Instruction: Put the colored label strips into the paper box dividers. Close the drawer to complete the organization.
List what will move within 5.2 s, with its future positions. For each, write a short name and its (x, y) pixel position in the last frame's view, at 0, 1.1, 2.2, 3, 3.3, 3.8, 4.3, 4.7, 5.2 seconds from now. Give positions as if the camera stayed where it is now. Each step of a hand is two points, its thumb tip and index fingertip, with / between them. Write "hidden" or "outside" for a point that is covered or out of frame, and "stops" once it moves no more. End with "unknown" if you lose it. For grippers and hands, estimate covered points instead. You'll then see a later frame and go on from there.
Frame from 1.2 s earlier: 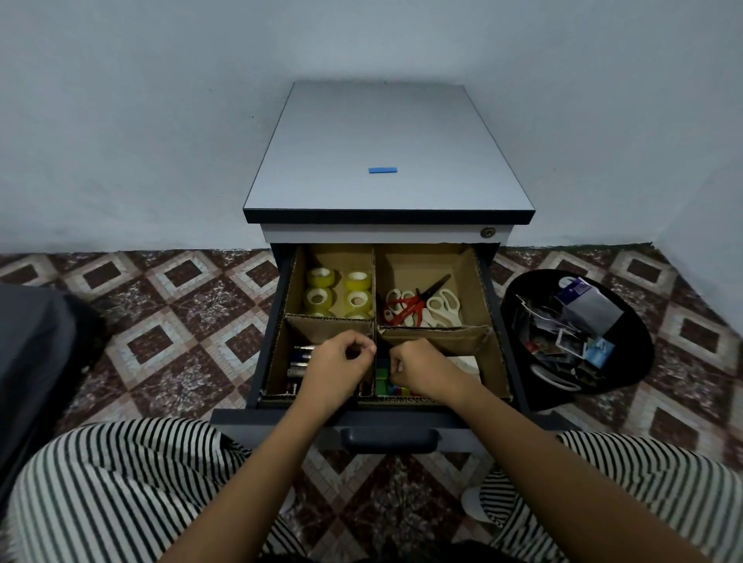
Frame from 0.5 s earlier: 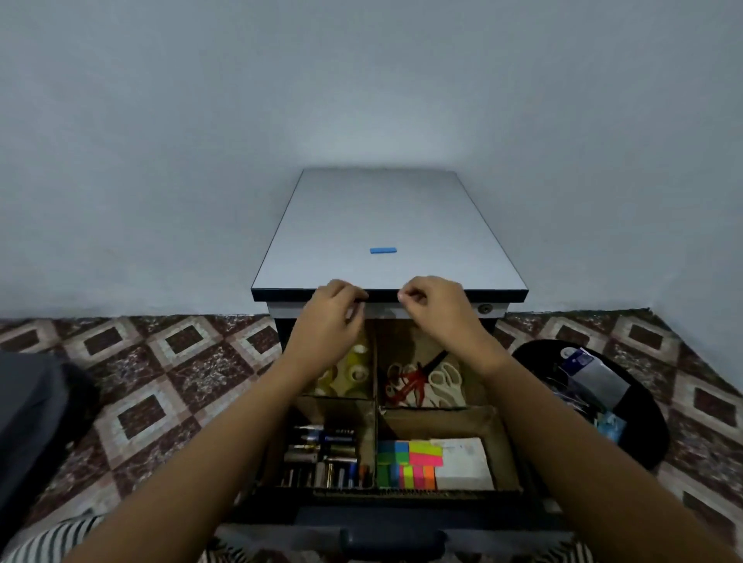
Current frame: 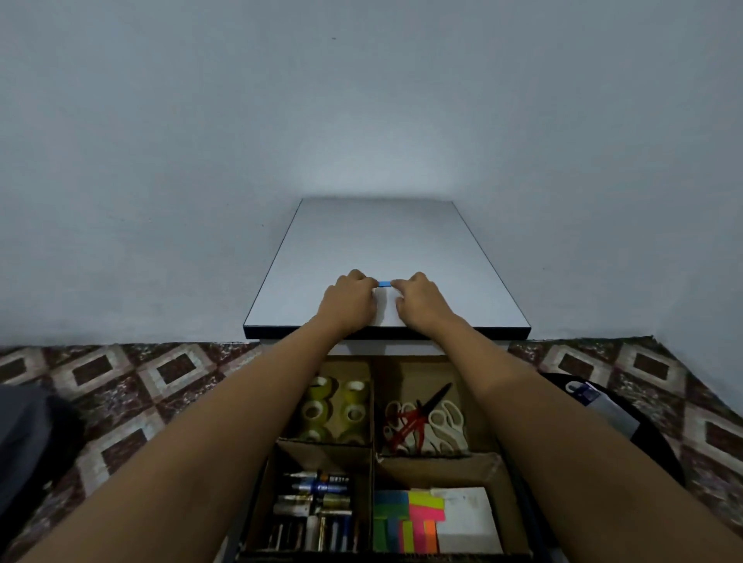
blue label strip: (384, 283) (398, 330) (402, 511) (400, 520) stops
grey drawer with cardboard dividers: (389, 555) (389, 555) (389, 555) (389, 555) (389, 555) (389, 555) outside (393, 561) (391, 519)
left hand: (369, 289)/(373, 278) (386, 341)/(385, 340) (384, 476)/(388, 442) (299, 479)/(286, 433) (298, 491)/(289, 447) (240, 520)/(240, 499) (245, 512)/(253, 503) (243, 500)/(255, 494) (255, 458)/(261, 459)
right hand: (401, 295)/(392, 278) (408, 329)/(405, 328) (412, 509)/(406, 519) (413, 504)/(407, 510) (418, 496)/(413, 500) (529, 536)/(524, 524) (535, 521)/(529, 519) (530, 508)/(525, 510) (514, 472)/(514, 478)

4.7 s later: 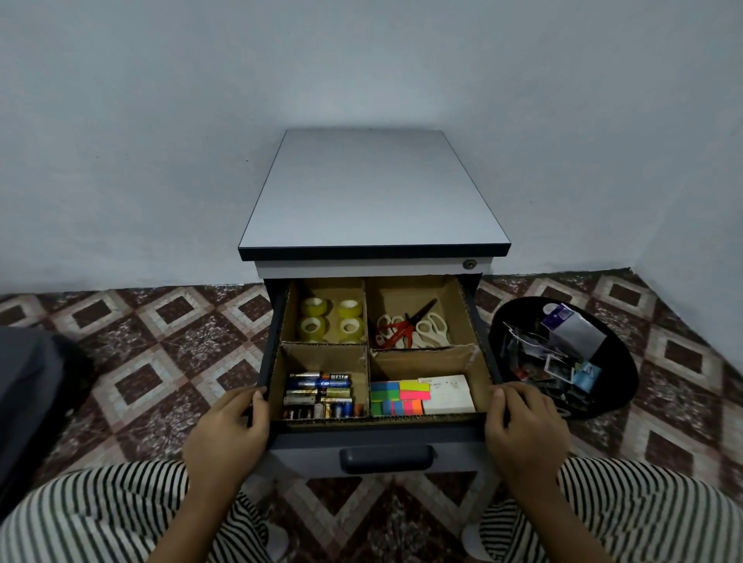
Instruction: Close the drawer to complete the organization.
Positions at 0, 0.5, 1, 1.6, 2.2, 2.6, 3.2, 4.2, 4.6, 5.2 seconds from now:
grey drawer with cardboard dividers: (385, 443) (383, 413) (381, 414) (380, 411) (378, 345) (374, 315) (375, 313) (374, 295) stops
grey drawer with black handle: hidden hidden hidden hidden hidden hidden (366, 344) (366, 344) (371, 335) (371, 327)
left hand: (254, 395)/(263, 392) (260, 362)/(266, 365) (357, 442)/(351, 394) (364, 448)/(358, 396) (351, 397)/(356, 332) (346, 369)/(351, 311) (348, 350)/(325, 312) (339, 324)/(326, 291) (323, 336)/(323, 343) (312, 311)/(329, 324)
right hand: (501, 390)/(497, 396) (489, 364)/(490, 372) (401, 437)/(411, 392) (406, 443)/(411, 396) (390, 411)/(398, 335) (389, 347)/(394, 299) (387, 350)/(412, 309) (390, 321)/(404, 286) (396, 347)/(391, 345) (393, 339)/(394, 330)

